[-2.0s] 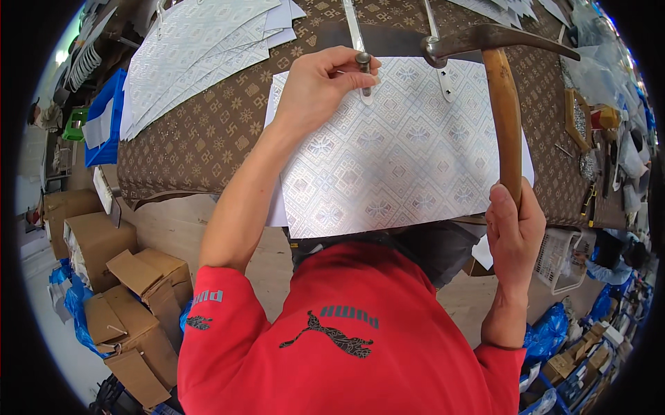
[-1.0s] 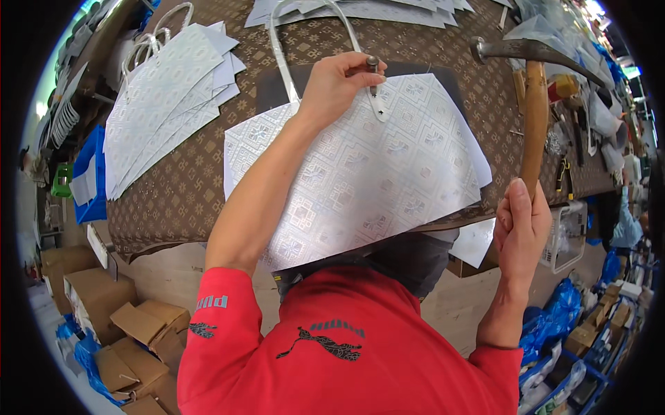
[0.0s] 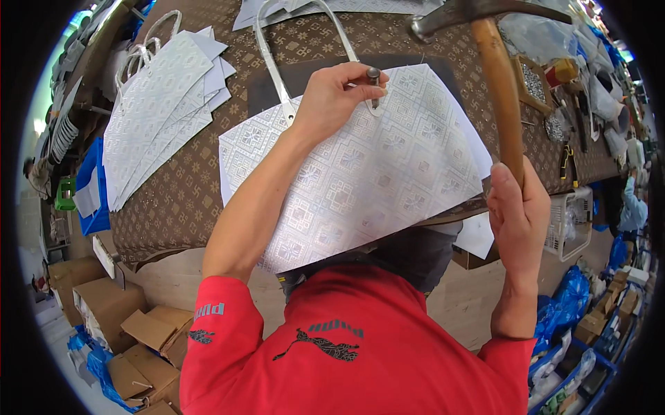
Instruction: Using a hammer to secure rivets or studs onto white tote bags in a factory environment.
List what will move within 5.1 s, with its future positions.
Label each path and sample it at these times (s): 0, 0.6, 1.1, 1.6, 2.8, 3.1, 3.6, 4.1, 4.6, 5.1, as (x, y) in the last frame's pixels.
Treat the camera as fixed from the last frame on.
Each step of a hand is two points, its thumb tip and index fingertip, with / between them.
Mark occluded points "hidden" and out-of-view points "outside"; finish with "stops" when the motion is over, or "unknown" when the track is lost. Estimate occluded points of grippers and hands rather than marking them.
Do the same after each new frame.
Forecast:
wooden-handled hammer: (503, 88) (466, 95) (528, 123) (526, 120) (534, 123) (545, 141) (448, 127) (468, 25) (379, 124) (442, 35)
metal rivet punch: (374, 85) (380, 89) (316, 109) outside (255, 101) (258, 164) (267, 129) (279, 126) (276, 122) (275, 122)
white patterned tote bag panel: (359, 166) (359, 166) (355, 174) outside outside stops
left hand: (380, 89)/(384, 79) (382, 89)/(383, 79) (331, 130)/(316, 106) outside (373, 239)/(376, 221) (270, 178)/(271, 162) (276, 133)/(275, 120) (281, 138)/(282, 125) stops
right hand: (495, 168)/(490, 181) (473, 160)/(473, 169) (513, 154)/(506, 169) (507, 150)/(502, 165) (518, 144)/(509, 143) (524, 171)/(518, 183) (445, 194)/(443, 204) (434, 192)/(431, 195) (414, 188)/(418, 198) (408, 187)/(416, 205)

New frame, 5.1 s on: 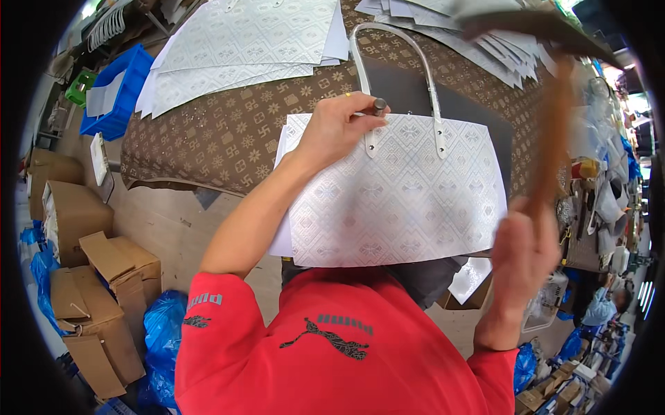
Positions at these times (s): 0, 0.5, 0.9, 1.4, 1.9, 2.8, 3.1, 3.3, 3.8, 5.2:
wooden-handled hammer: (556, 124) (532, 144) (510, 167) (449, 165) (566, 189) (566, 192) (611, 238) (537, 193) (525, 238) (535, 226)
metal rivet punch: (378, 110) (370, 113) (374, 132) (385, 132) (444, 117) (448, 134) (447, 137) (441, 120) (400, 110) (212, 160)
white patterned tote bag panel: (395, 192) (395, 192) (395, 192) (395, 192) (395, 192) (395, 192) (395, 192) (395, 192) (396, 190) outside
left hand: (382, 123)/(382, 111) (375, 124)/(380, 115) (378, 141)/(382, 132) (385, 146)/(385, 135) (446, 123)/(450, 117) (449, 145)/(455, 138) (446, 147)/(452, 140) (449, 135)/(446, 127) (405, 117)/(401, 111) (217, 154)/(216, 156)
right hand: (497, 206)/(493, 222) (505, 212)/(497, 219) (489, 229)/(484, 241) (463, 225)/(467, 236) (534, 235)/(525, 241) (529, 244)/(523, 251) (532, 246)/(526, 252) (505, 237)/(502, 252) (516, 253)/(506, 260) (563, 33)/(564, 36)

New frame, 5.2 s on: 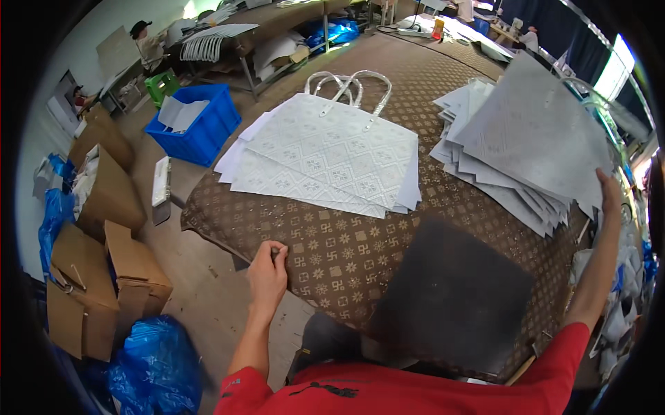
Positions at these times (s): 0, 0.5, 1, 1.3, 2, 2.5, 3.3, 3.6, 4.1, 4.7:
wooden-handled hammer: (525, 366) (525, 366) (525, 366) (525, 366) (525, 366) (525, 366) (525, 366) (525, 366) (529, 367) (549, 359)
metal rivet punch: (274, 252) (269, 256) (278, 251) (268, 251) (427, 251) (437, 252) (443, 243) (431, 239) (456, 258) (458, 254)
white patterned tote bag panel: (540, 130) (516, 139) (516, 139) (516, 139) (516, 139) (516, 139) (516, 139) hidden hidden hidden
white patterned tote bag panel: (332, 148) (332, 145) (337, 147) (421, 178) (444, 329) (436, 328) (439, 325) stops
left hand: (280, 249)/(278, 249) (276, 250)/(275, 249) (283, 248)/(280, 245) (276, 246)/(274, 247) (436, 262)/(434, 259) (443, 267)/(439, 263) (445, 264)/(439, 254) (441, 246)/(441, 238) (456, 265)/(461, 257) (459, 263)/(462, 256)
right hand: (596, 166)/(598, 167) (403, 152)/(418, 149) (403, 135)/(417, 126) (504, 207)/(523, 188) (503, 346)/(510, 337) (501, 346)/(508, 335) (512, 341)/(517, 331) (533, 341)/(541, 335) (503, 389)/(495, 392) (516, 378)/(512, 376)

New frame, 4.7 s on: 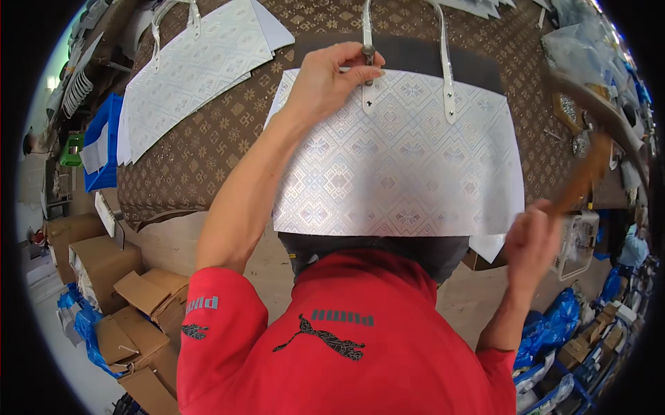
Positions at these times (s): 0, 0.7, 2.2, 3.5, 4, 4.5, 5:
wooden-handled hammer: (587, 171) (512, 89) (573, 124) (570, 132) (574, 148) (562, 146) (569, 132)
metal rivet punch: (369, 64) (365, 71) (374, 55) (451, 83) (456, 98) (439, 78) (334, 83)
left hand: (376, 73)/(376, 64) (373, 79)/(373, 70) (386, 68)/(390, 62) (456, 93)/(459, 86) (461, 107)/(462, 101) (450, 89)/(446, 76) (340, 102)/(323, 76)
right hand: (539, 206)/(532, 203) (504, 173)/(504, 192) (537, 199)/(527, 205) (543, 190)/(537, 206) (548, 211)/(541, 220) (538, 192)/(530, 205) (548, 154)/(538, 164)

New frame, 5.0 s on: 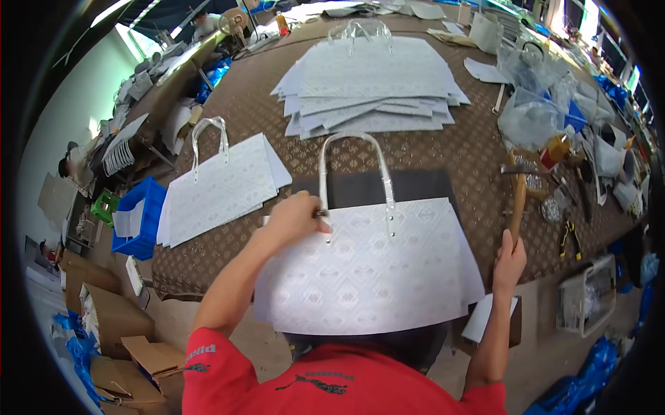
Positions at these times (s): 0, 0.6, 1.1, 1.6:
metal rivet punch: (318, 214) (284, 113) (218, 167) (181, 159)
white patterned tote bag panel: (366, 268) (352, 75) (341, 80) (341, 80)
left hand: (322, 228)/(311, 208) (283, 117)/(280, 109) (222, 182)/(216, 156) (193, 162)/(188, 160)

